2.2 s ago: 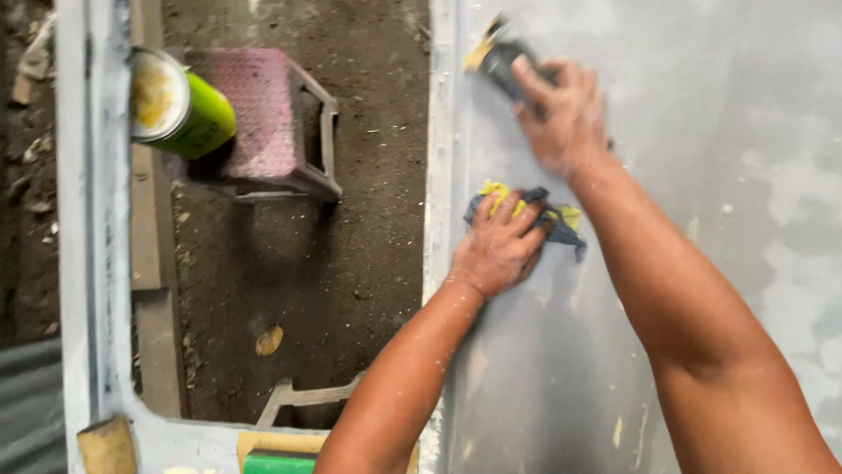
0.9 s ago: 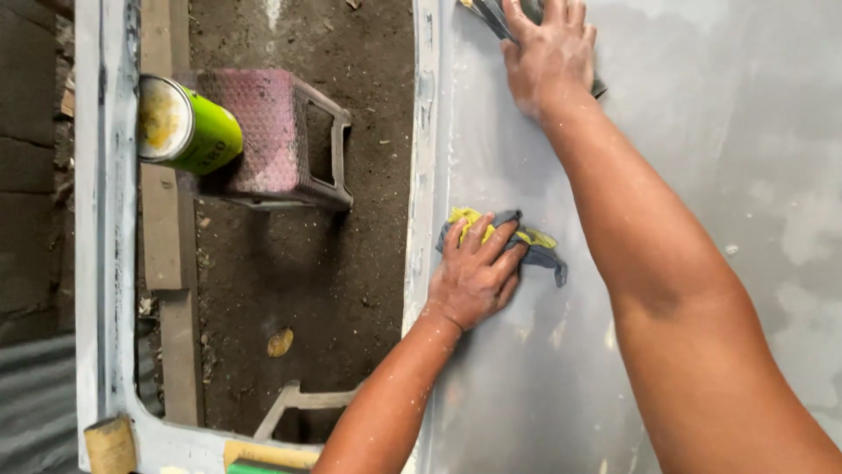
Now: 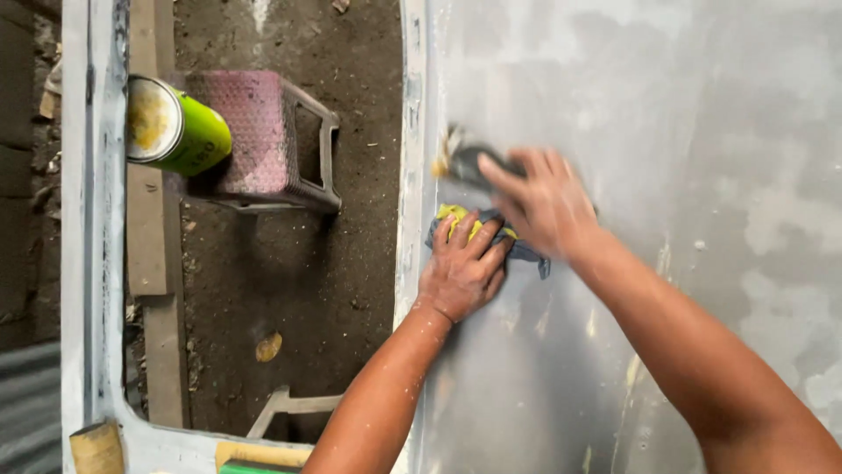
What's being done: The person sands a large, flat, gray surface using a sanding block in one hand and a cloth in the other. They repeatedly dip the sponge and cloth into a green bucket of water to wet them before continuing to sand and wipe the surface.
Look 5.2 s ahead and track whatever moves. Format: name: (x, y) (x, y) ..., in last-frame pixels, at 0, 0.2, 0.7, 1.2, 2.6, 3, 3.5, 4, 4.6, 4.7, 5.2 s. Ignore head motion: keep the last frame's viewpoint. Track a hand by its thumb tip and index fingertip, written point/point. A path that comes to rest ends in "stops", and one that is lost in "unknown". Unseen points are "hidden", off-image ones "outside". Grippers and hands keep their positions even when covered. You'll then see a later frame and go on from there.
sanding block wrapped in dark sandpaper: (507, 178) (524, 198) (572, 206) (571, 63) (611, 89) (614, 255) (629, 111) (642, 74) (619, 195) (655, 103) (597, 284)
yellow and gray cloth: (480, 237) (480, 238) (487, 203) (493, 192) stops
left hand: (502, 271)/(509, 245) (501, 271)/(507, 246) (507, 229)/(513, 198) (507, 227)/(517, 188) (509, 209)/(513, 177) stops
right hand: (501, 203)/(486, 161) (517, 222)/(503, 183) (555, 236)/(558, 189) (549, 90)/(558, 41) (587, 118)/(605, 69) (601, 281)/(609, 239) (602, 144)/(618, 95) (617, 103)/(640, 55) (602, 228)/(612, 186) (631, 131)/(656, 85) (585, 307)/(594, 265)

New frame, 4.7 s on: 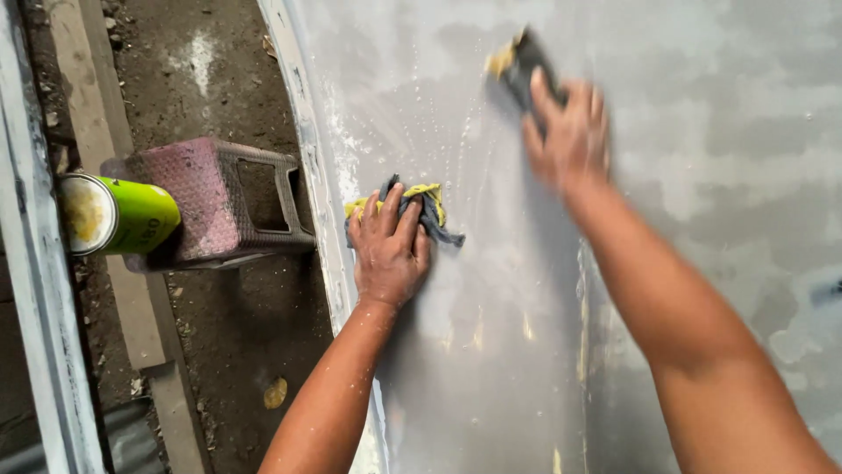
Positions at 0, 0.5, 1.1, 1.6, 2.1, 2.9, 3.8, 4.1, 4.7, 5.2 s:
sanding block wrapped in dark sandpaper: (542, 92) (522, 285) (514, 184) (537, 34) (515, 201) (527, 129) (505, 39) (500, 271) (526, 183) (559, 40)
right hand: (528, 125)/(537, 75) (517, 310)/(512, 268) (508, 220)/(508, 170) (513, 65)/(524, 10) (513, 233)/(505, 194) (517, 162)/(522, 110) (478, 71)/(482, 15) (495, 304)/(488, 261) (517, 223)/(519, 169) (534, 54)/(549, 10)

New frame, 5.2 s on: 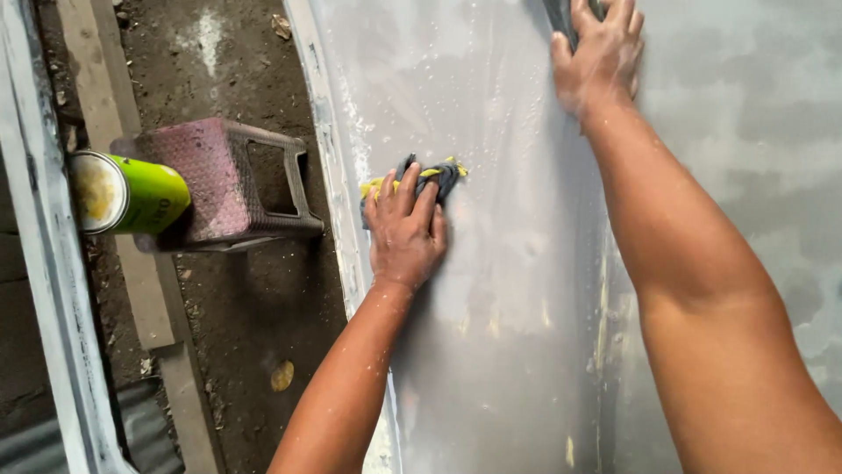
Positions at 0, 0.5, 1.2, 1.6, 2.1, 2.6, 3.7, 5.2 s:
sanding block wrapped in dark sandpaper: (581, 26) (553, 184) (542, 215) (560, 83) (530, 50) (510, 259) (584, 30) (530, 36)
right hand: (555, 41)/outside (543, 222)/(550, 173) (534, 248)/(538, 201) (545, 124)/(559, 65) (509, 85)/(520, 29) (505, 289)/(499, 245) (556, 53)/(577, 3) (515, 67)/(528, 11)

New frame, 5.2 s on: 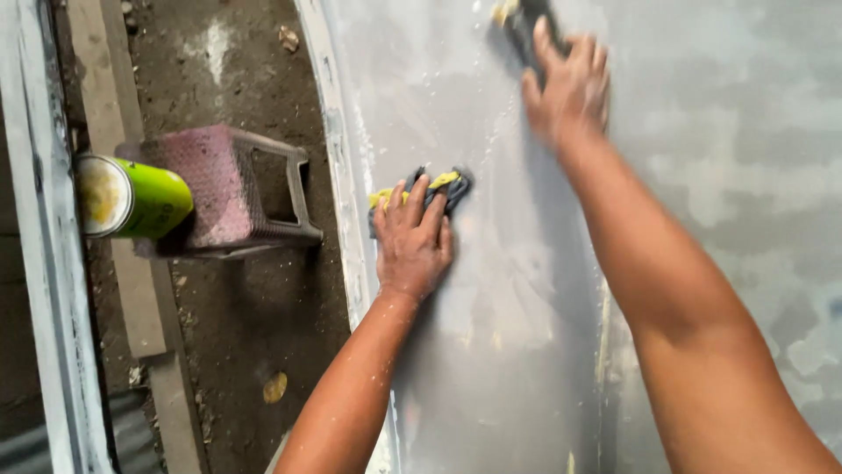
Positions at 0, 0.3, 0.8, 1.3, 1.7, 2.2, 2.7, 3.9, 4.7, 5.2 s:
sanding block wrapped in dark sandpaper: (547, 50) (544, 200) (527, 174) (529, 27) (518, 223) (505, 163) (457, 60) (581, 61) (489, 282) (473, 267)
yellow and gray cloth: (418, 198) (419, 196) (414, 194) (421, 195) (415, 203) (413, 192) (415, 192) (418, 203) (502, 382) (539, 291)
left hand: (444, 223)/(442, 194) (444, 222)/(441, 193) (443, 221)/(439, 192) (441, 222)/(438, 191) (446, 224)/(443, 194) (443, 222)/(440, 192) (443, 223)/(440, 195) (440, 221)/(438, 195) (464, 361)/(455, 322) (466, 292)/(482, 249)
right hand: (531, 79)/(546, 25) (538, 236)/(539, 190) (532, 210)/(519, 164) (499, 54)/(499, 3) (515, 257)/(507, 216) (502, 199)/(493, 150) (451, 100)/(445, 48) (561, 89)/(574, 38) (497, 312)/(456, 290) (512, 307)/(522, 267)

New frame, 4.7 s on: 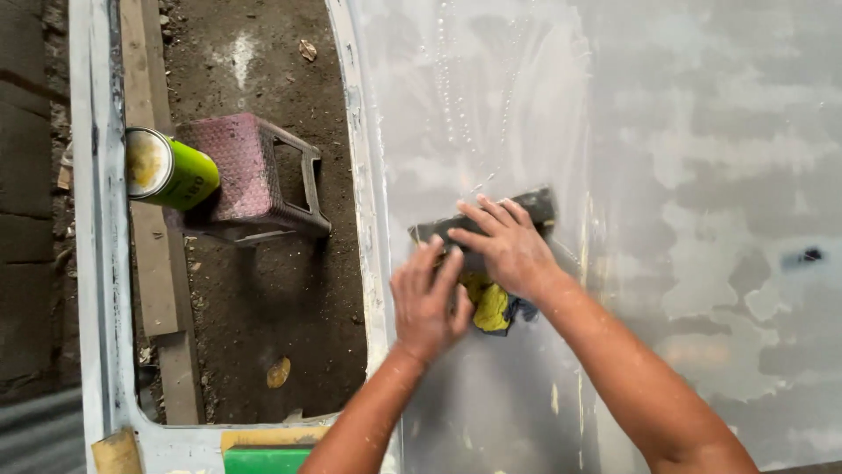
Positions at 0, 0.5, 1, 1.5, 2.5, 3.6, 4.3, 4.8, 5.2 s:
sanding block wrapped in dark sandpaper: (483, 224) (470, 215) (431, 95) (430, 175) (435, 122) (424, 178) (410, 169) (410, 245) (408, 88)
yellow and gray cloth: (492, 303) (526, 238) (532, 218) (532, 215) (531, 216) (532, 209) (534, 201) stops
left hand: (460, 289)/(453, 250) (463, 239)/(477, 198) (441, 113)/(429, 72) (425, 198)/(428, 157) (439, 146)/(434, 100) (426, 197)/(421, 157) (412, 186)/(408, 155) (412, 264)/(409, 226) (415, 109)/(402, 68)
right hand: (489, 251)/(454, 230) (503, 256)/(511, 218) (505, 232)/(522, 192) (506, 232)/(524, 191) (508, 234)/(525, 193) (506, 226)/(523, 186) (516, 219)/(532, 176) stops

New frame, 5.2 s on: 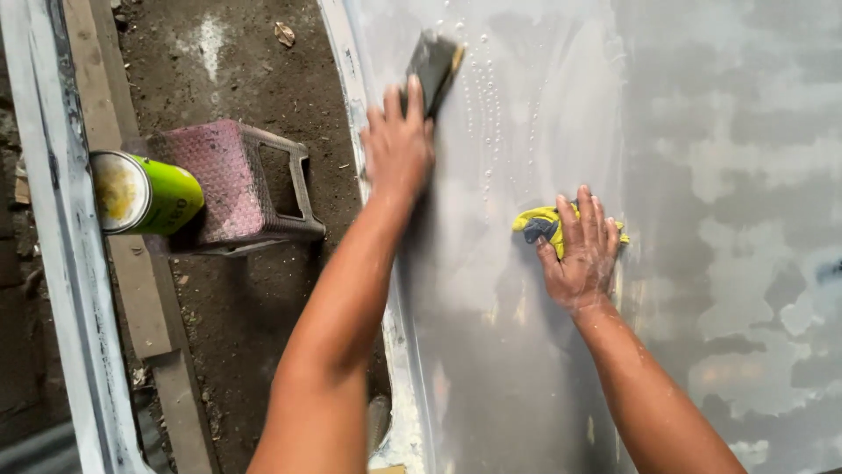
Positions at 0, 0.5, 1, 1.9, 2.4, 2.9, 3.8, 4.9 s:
sanding block wrapped in dark sandpaper: (418, 103) (449, 92) (448, 229) (400, 265) (372, 268) (326, 248) (413, 291) (440, 57)
yellow and gray cloth: (563, 226) (565, 226) (563, 221) (419, 80) (552, 43) (444, 381) (519, 287) (571, 167)
left hand: (427, 126)/(410, 81) (456, 115)/(447, 66) (451, 254)/(446, 214) (420, 289)/(390, 258) (392, 296)/(356, 266) (354, 279)/(309, 250) (414, 321)/(409, 285) (453, 79)/(454, 29)
right hand: (540, 243)/(560, 199) (541, 242)/(564, 200) (546, 236)/(568, 204) (409, 141)/(396, 99) (511, 79)/(533, 24) (475, 413)/(436, 403) (516, 327)/(500, 295) (540, 201)/(553, 159)

